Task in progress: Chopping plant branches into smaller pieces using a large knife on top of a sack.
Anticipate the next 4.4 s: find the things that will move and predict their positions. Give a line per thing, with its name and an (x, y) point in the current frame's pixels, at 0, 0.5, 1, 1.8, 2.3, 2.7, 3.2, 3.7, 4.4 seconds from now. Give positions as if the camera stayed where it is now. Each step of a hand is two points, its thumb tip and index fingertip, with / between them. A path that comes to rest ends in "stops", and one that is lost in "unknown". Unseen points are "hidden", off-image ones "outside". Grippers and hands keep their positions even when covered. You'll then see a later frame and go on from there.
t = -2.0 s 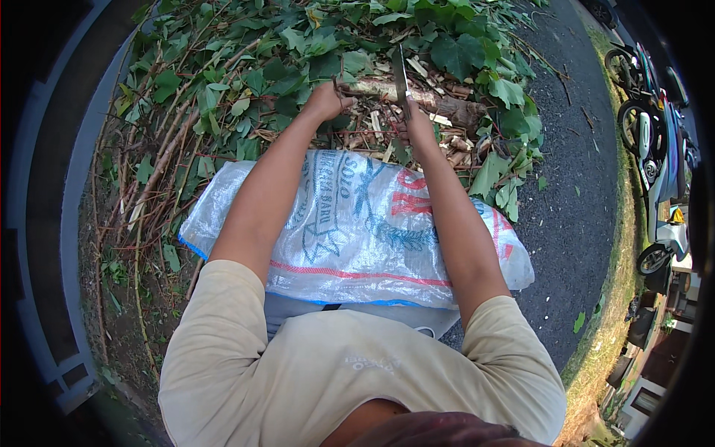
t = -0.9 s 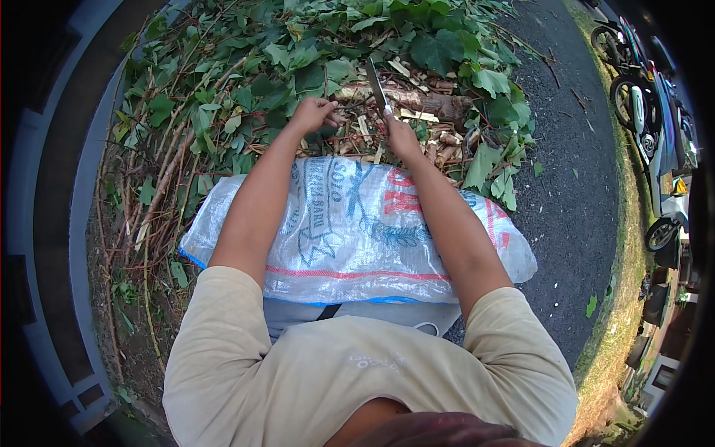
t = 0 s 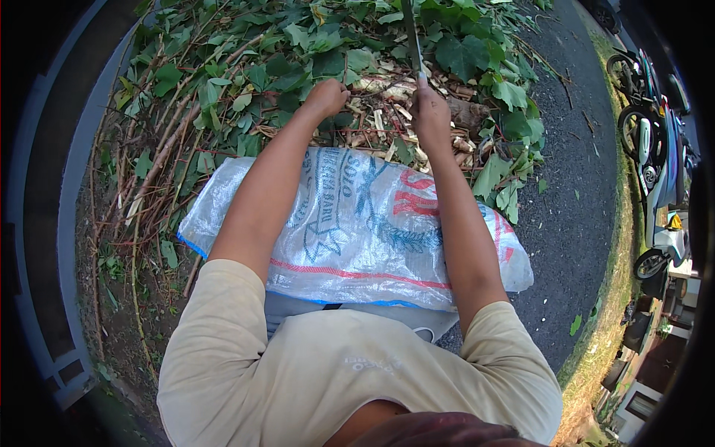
large steel cleaver: (413, 42) (405, 67) (393, 86) (390, 80) (423, 38) (382, 75) (389, 84) (416, 53) (399, 83)
left hand: (348, 94)/(342, 95) (349, 96)/(344, 96) (351, 91)/(343, 94) (361, 99)/(355, 92) (352, 97)/(355, 93) (356, 105)/(354, 100) (352, 104)/(350, 101) (352, 83)/(342, 80) (289, 65)/(285, 69)
right hand: (424, 83)/(416, 108) (417, 96)/(412, 120) (407, 106)/(408, 134) (404, 106)/(398, 126) (424, 84)/(413, 105) (396, 106)/(393, 125) (405, 106)/(399, 135) (417, 94)/(408, 114) (410, 108)/(409, 129)

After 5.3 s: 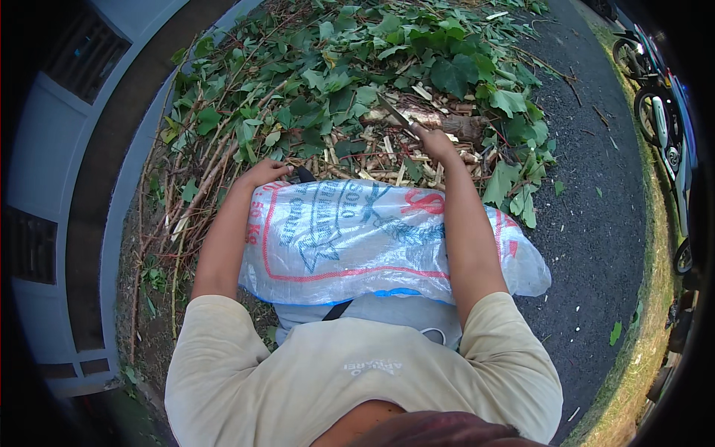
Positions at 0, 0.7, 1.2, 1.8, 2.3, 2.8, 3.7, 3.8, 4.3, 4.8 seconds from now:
large steel cleaver: (399, 116) (383, 135) (412, 102) (409, 102) (433, 84) (447, 84) (419, 115) (416, 103) (417, 94) (414, 118)
long yellow-green leafy branch: hidden hidden hidden (215, 114) (279, 24) outside (347, 137) (337, 139) (339, 126) (347, 133)
left hand: (292, 171)/(288, 176) (344, 190)/(344, 183) (247, 162)/(241, 163) (206, 155)/(199, 154) (241, 73)/(232, 69) (241, 61)/(242, 52) (325, 144)/(329, 142) (317, 146)/(320, 144) (319, 136)/(321, 135) (322, 150)/(336, 142)
right hand: (413, 125)/(423, 145) (408, 138)/(423, 156) (422, 122)/(426, 138) (419, 119)/(418, 138) (434, 106)/(431, 124) (443, 103)/(434, 119) (432, 136)/(441, 146) (428, 126)/(435, 135) (427, 124)/(432, 134) (425, 132)/(422, 146)

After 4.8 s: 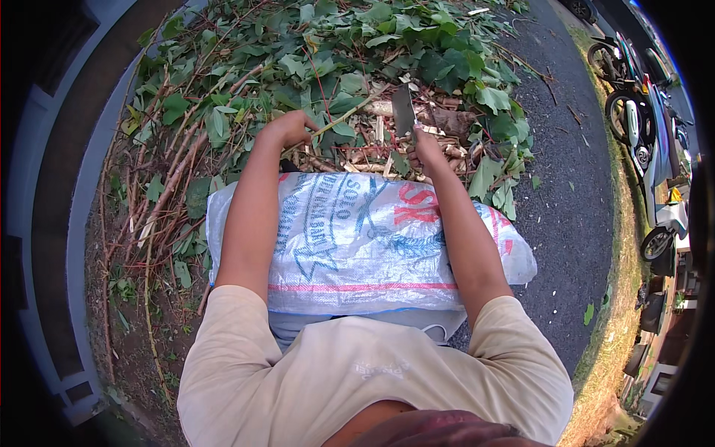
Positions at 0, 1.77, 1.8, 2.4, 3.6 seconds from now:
large steel cleaver: (403, 111) (443, 99) (445, 104) (424, 105) (434, 101)
long yellow-green leafy branch: (333, 123) (337, 112) (339, 113) (318, 107) (332, 76)
left hand: (306, 141)/(320, 132) (307, 108)/(313, 101) (309, 111)/(315, 106) (296, 118)/(292, 119) (312, 100)/(311, 92)
right hand: (415, 126)/(410, 140) (453, 121)/(443, 134) (451, 124)/(444, 136) (434, 127)/(438, 137) (442, 119)/(430, 128)

